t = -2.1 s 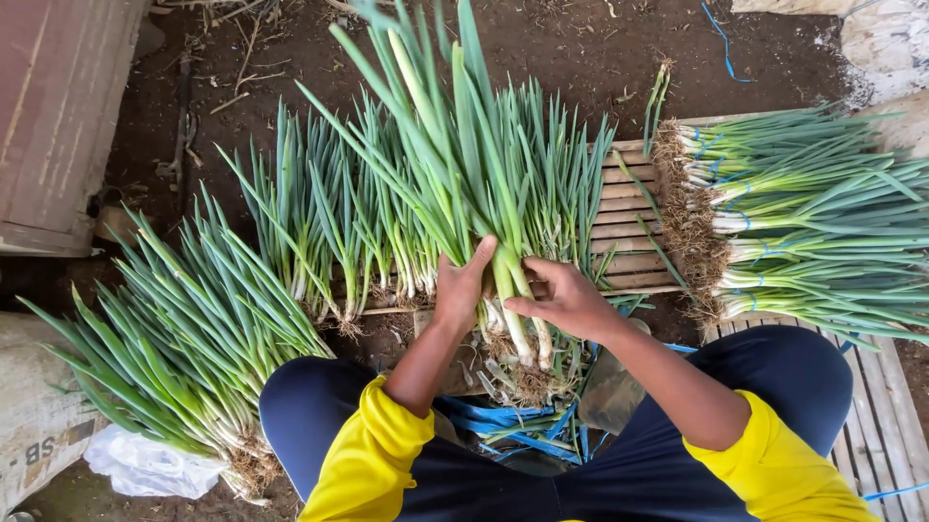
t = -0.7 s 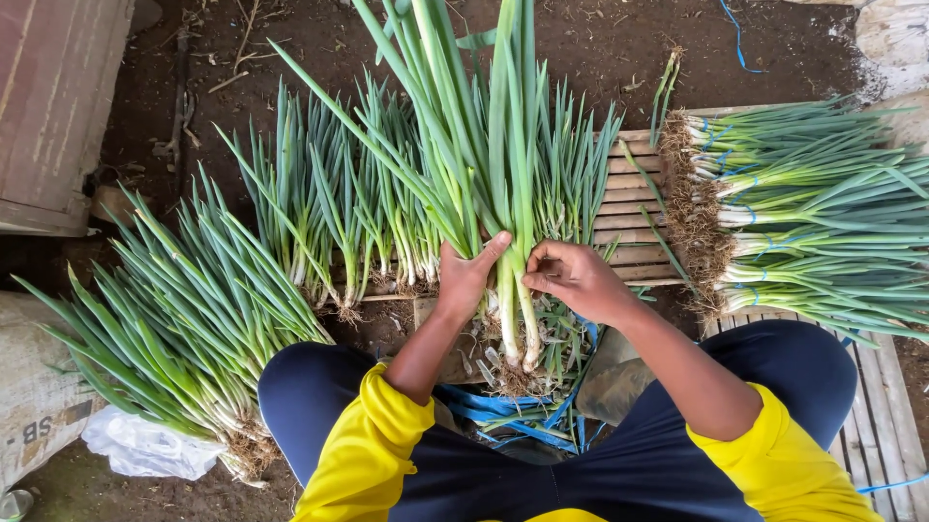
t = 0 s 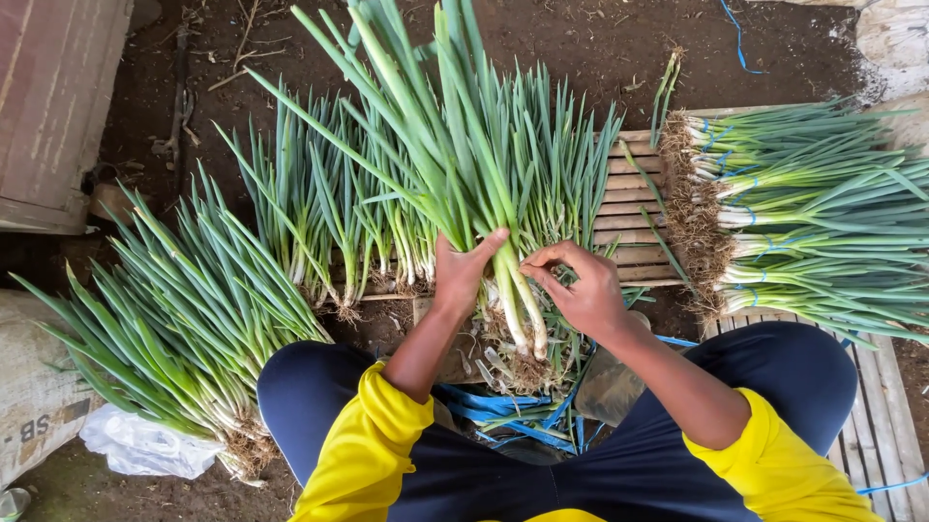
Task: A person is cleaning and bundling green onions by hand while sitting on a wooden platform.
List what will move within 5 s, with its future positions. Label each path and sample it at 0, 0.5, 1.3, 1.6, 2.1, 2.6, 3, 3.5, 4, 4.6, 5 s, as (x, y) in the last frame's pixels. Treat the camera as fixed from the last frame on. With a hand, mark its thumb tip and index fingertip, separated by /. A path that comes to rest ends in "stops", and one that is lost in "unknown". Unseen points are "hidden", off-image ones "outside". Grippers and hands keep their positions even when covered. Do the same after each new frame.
bunch of large green onions: (464, 174) (441, 167) (448, 170) (434, 170) (447, 172) (403, 159) (393, 160) (450, 182) (452, 190) (455, 199) (463, 204)
left hand: (508, 226)/(446, 232) (479, 209)/(429, 227) (474, 212)/(433, 227) (461, 217)/(435, 217) (475, 229)/(458, 215) (443, 209)/(411, 196) (444, 213)/(406, 192) (493, 241)/(452, 221) (503, 240)/(451, 210) (508, 247)/(460, 215) (517, 253)/(486, 225)
right hand: (533, 267)/(539, 265) (526, 304)/(535, 302) (507, 347)/(494, 350) (517, 348)/(530, 357) (506, 334)/(503, 333) (501, 369)/(509, 378) (534, 322)/(542, 320) (528, 272)/(542, 292) (515, 277)/(522, 261) (528, 268)/(529, 260) (527, 274)/(532, 266)

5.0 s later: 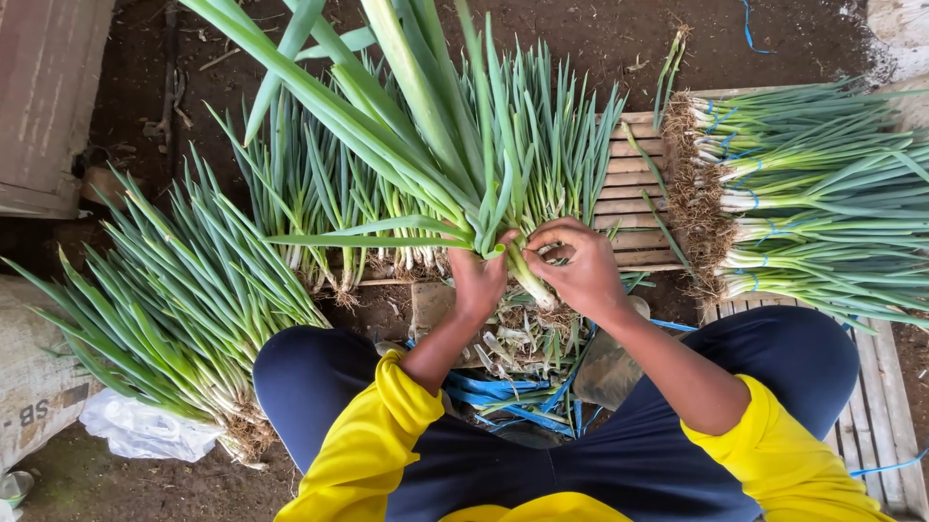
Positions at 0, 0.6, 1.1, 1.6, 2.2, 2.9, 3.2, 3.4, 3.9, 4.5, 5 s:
bunch of large green onions: (462, 186) (456, 178) (422, 155) (455, 160) (440, 156) (380, 145) (394, 147) (403, 148) (414, 142) (411, 146) (386, 143)
left hand: (517, 236)/(485, 207) (507, 226)/(444, 189) (473, 200)/(404, 178) (499, 218)/(427, 165) (476, 213)/(407, 163) (431, 174)/(379, 166) (436, 205)/(397, 192) (446, 197)/(410, 172) (452, 194)/(406, 170) (470, 193)/(424, 169) (444, 192)/(399, 170)
right hand: (527, 257)/(532, 249) (525, 253)/(523, 250) (536, 258)/(533, 254) (512, 289)/(517, 267) (520, 307)/(520, 308) (546, 364)/(534, 349) (542, 280)/(536, 285) (521, 311)/(536, 325) (515, 334)/(525, 345) (526, 335)/(542, 343) (528, 332)/(545, 334)

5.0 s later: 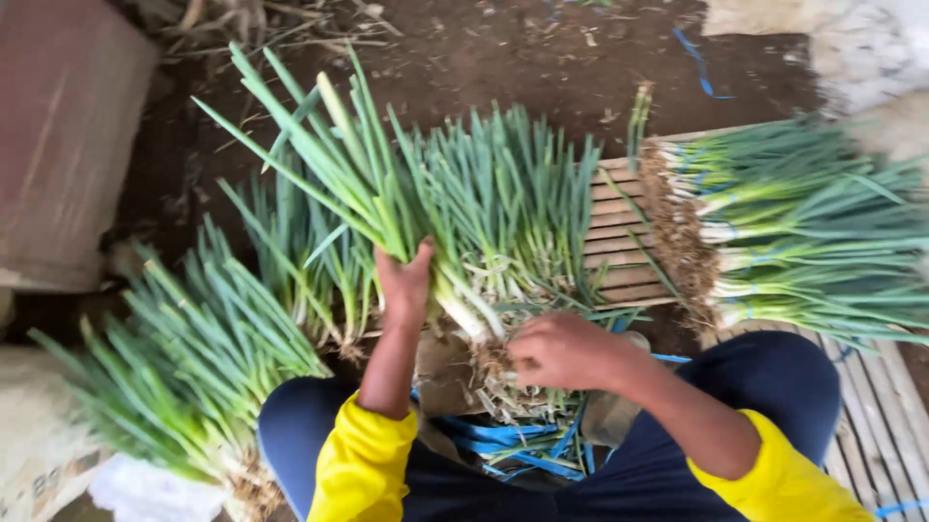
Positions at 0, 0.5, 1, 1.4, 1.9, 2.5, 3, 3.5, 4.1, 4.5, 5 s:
bunch of large green onions: (380, 206) (433, 222) (458, 213) (468, 227) (458, 223) (434, 224) (432, 224) (440, 233) stops
left hand: (435, 245)/(394, 228) (492, 256)/(438, 237) (461, 259)/(426, 246) (461, 266)/(464, 267) (485, 261)/(459, 243) (495, 265)/(486, 277) (493, 268)/(484, 274) (505, 273)/(496, 270) (498, 280)/(497, 289) (497, 293)/(491, 303) (494, 286)/(485, 305)
right hand: (521, 371)/(537, 371) (477, 356)/(502, 286) (510, 304)/(497, 282) (529, 306)/(496, 284) (515, 315)/(505, 307) (515, 302)/(518, 294) (516, 303)/(522, 293) (521, 291)/(528, 275) (513, 308)/(520, 288) (520, 298)/(520, 295) (511, 301)/(514, 295)

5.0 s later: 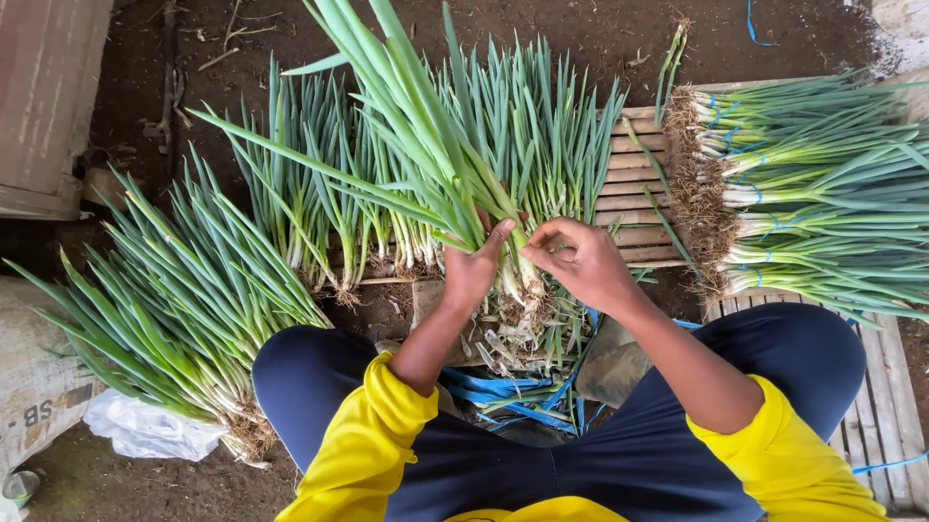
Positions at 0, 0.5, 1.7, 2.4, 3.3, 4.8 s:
bunch of large green onions: (454, 174) (456, 179) (450, 172) (444, 164) (479, 172) (487, 179)
left hand: (512, 237)/(501, 257) (507, 226)/(490, 221) (506, 213)/(470, 159) (486, 200)/(477, 195) (508, 223)/(501, 226) (511, 239)/(504, 196)
right hand: (527, 255)/(529, 248) (534, 251)/(531, 251) (529, 248)/(536, 225) (532, 282)/(516, 284) (508, 331)/(502, 338) (529, 252)/(524, 245)

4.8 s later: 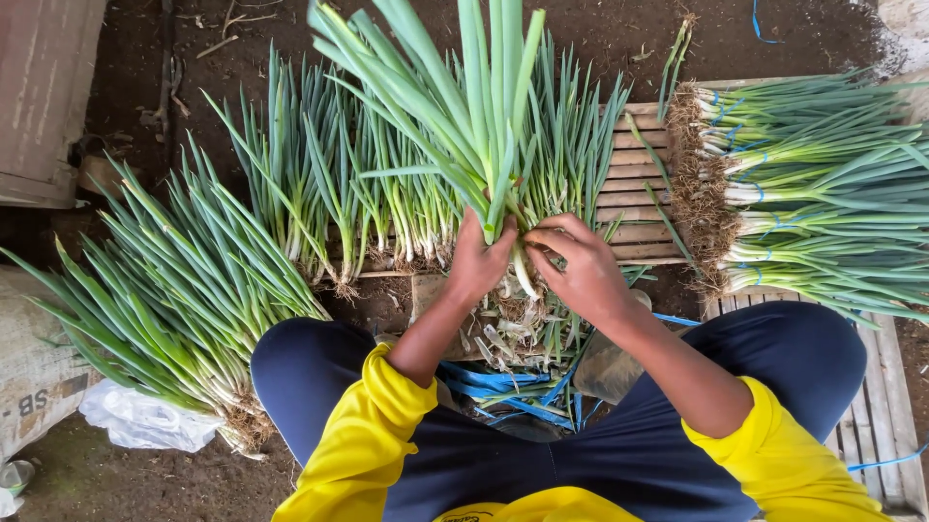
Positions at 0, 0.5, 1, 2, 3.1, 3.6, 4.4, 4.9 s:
bunch of large green onions: (491, 171) (499, 173) (509, 175) (515, 176) (460, 148) (496, 163) (487, 185) (480, 187)
left hand: (514, 233)/(507, 189) (516, 236)/(508, 184) (513, 246)/(514, 193) (526, 233)/(535, 203) (511, 180)/(485, 135) (547, 226)/(533, 169) (499, 206)/(488, 218) (479, 217)/(483, 236)
right hand: (533, 246)/(528, 238) (530, 262)/(530, 255) (537, 268)/(533, 262) (515, 315)/(511, 313) (560, 287)/(565, 268) (509, 266)/(536, 227) (595, 188)/(603, 184) (485, 277)/(531, 238)

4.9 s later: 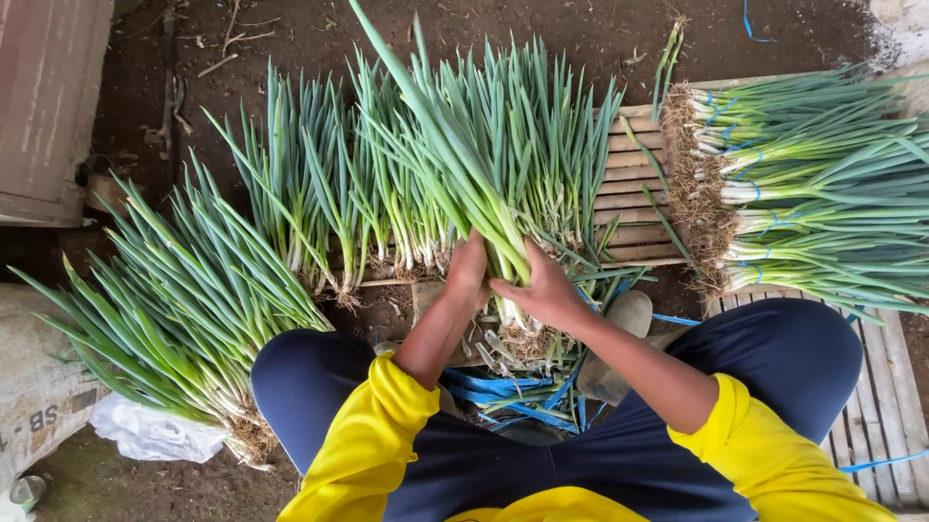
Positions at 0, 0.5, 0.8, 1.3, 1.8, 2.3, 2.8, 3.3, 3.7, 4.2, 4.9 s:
bunch of large green onions: (476, 196) (469, 191) (469, 193) (475, 198) (504, 188) (505, 187) (509, 183) (506, 180) (509, 185) (521, 184) (489, 190)
left hand: (476, 225)/(482, 243) (483, 194)/(482, 227) (510, 240)/(483, 239) (508, 202)/(488, 213) (495, 217)/(496, 242) (494, 227)/(494, 225) (479, 224)/(490, 226) (505, 211)/(494, 210) (506, 234)/(508, 216) (474, 214)/(487, 214) (494, 210)/(479, 227)
right hand: (482, 285)/(528, 245) (488, 292)/(525, 243) (493, 291)/(508, 236) (497, 292)/(522, 289) (515, 269)/(546, 254) (511, 251)/(536, 259) (536, 240)/(537, 249) (529, 223)/(540, 243) (497, 258)/(525, 242) (523, 251)/(533, 238) (485, 283)/(512, 237)

